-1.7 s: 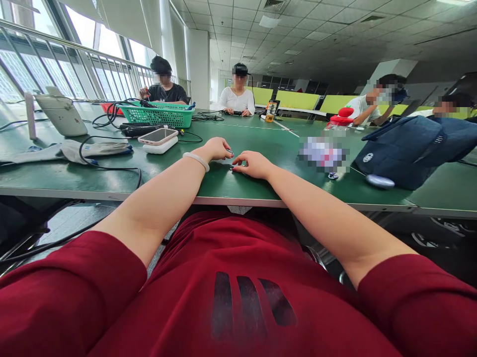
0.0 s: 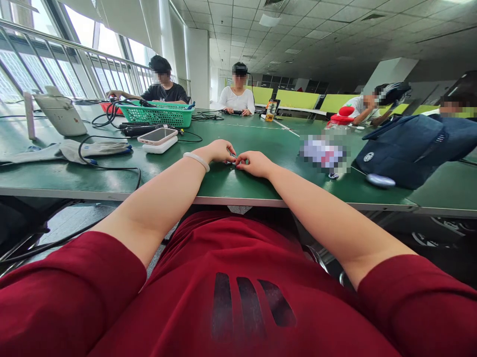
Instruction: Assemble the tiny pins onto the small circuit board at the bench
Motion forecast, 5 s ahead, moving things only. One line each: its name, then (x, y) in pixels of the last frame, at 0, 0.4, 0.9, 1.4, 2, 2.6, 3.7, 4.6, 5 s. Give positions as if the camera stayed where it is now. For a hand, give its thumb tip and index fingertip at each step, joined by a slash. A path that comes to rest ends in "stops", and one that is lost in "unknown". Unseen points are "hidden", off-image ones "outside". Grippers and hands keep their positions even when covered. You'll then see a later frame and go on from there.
right hand: (237, 167)/(236, 166) (239, 166)/(239, 167) (240, 166)/(242, 166) (242, 164)/(244, 167) (243, 162)/(247, 166) (246, 167)/(250, 168) (241, 163)/(241, 165) (232, 169)/(229, 167) (233, 167)/(229, 169)

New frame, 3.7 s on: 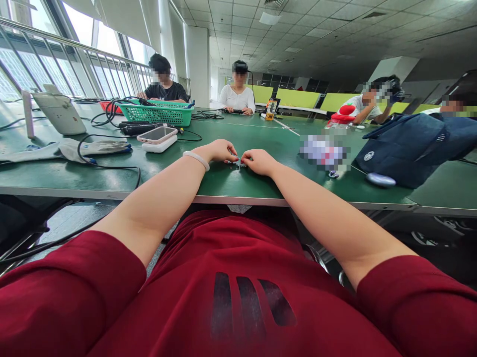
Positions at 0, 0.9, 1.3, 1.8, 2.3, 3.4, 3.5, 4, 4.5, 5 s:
right hand: (241, 162)/(241, 165) (232, 168)/(229, 166) (233, 167)/(229, 168) (235, 167)/(235, 168) (239, 155)/(239, 157) (240, 152)/(241, 155) (240, 154)/(241, 155) (233, 169)/(232, 169) (235, 165)/(235, 166) (240, 154)/(241, 157)

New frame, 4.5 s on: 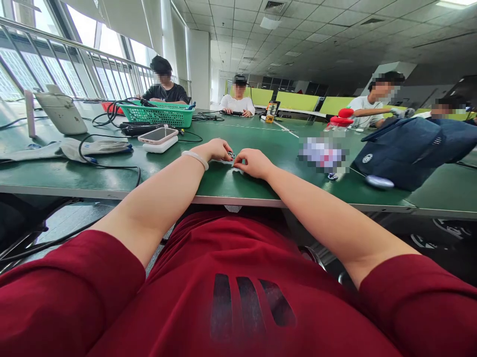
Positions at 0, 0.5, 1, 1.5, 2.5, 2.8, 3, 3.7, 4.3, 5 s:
left hand: (232, 165)/(231, 155) (239, 163)/(235, 158) (239, 160)/(236, 155) (241, 156)/(237, 151) (239, 157)/(237, 152) (239, 158)/(237, 152) (239, 158)/(238, 153) (239, 159)/(238, 154) stops
right hand: (235, 166)/(235, 167) (240, 155)/(241, 158) (241, 152)/(241, 155) (242, 149)/(240, 151) (241, 160)/(245, 166) (245, 168)/(244, 168) (245, 165)/(245, 167) (249, 163)/(242, 165) (248, 165)/(246, 165) (250, 165)/(248, 166)

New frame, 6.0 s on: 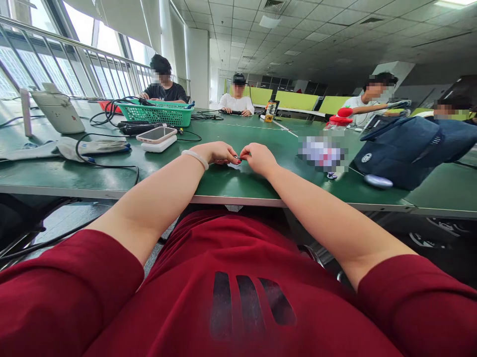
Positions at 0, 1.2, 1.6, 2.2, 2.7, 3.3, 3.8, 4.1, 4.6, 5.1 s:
right hand: (243, 156)/(240, 159) (236, 156)/(242, 160) (239, 155)/(242, 161) (238, 160)/(240, 164) (237, 165)/(237, 162) (236, 161)/(236, 163) (236, 165)/(238, 163) (237, 164)/(235, 162) (234, 161)/(235, 162) (240, 149)/(241, 151)

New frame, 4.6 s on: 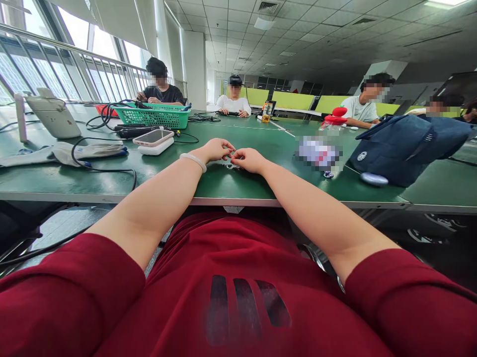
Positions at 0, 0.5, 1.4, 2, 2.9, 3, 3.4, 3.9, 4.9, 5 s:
left hand: (232, 154)/(234, 153) (238, 159)/(237, 152) (237, 162)/(238, 151) (236, 162)/(238, 153) (234, 162)/(238, 153) (235, 162)/(238, 153) (237, 161)/(237, 158) (238, 161)/(232, 163) stops
right hand: (231, 163)/(232, 164) (237, 151)/(238, 152) (236, 156)/(239, 155) (237, 156)/(237, 159) stops

